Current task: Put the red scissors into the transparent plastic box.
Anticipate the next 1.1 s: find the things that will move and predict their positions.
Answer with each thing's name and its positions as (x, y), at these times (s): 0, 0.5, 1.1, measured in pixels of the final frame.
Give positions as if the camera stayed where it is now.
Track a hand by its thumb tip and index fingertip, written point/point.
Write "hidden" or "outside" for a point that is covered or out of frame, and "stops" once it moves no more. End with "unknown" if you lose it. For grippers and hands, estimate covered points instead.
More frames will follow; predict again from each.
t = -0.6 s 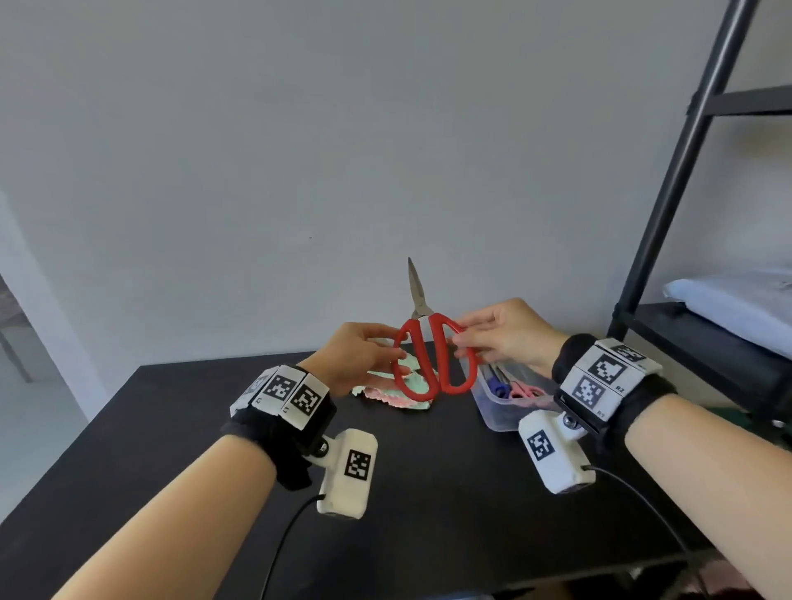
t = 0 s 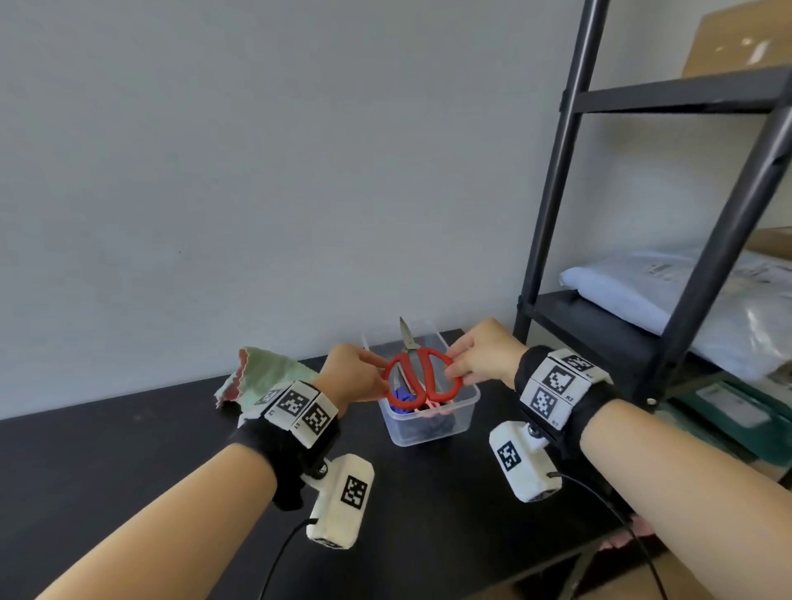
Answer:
red scissors: (417, 365) (432, 378) (432, 388)
left hand: (393, 390)/(394, 375) (428, 390)/(420, 392) (416, 395)/(422, 406)
right hand: (445, 379)/(445, 363) (445, 378)/(444, 374) (451, 384)/(429, 383)

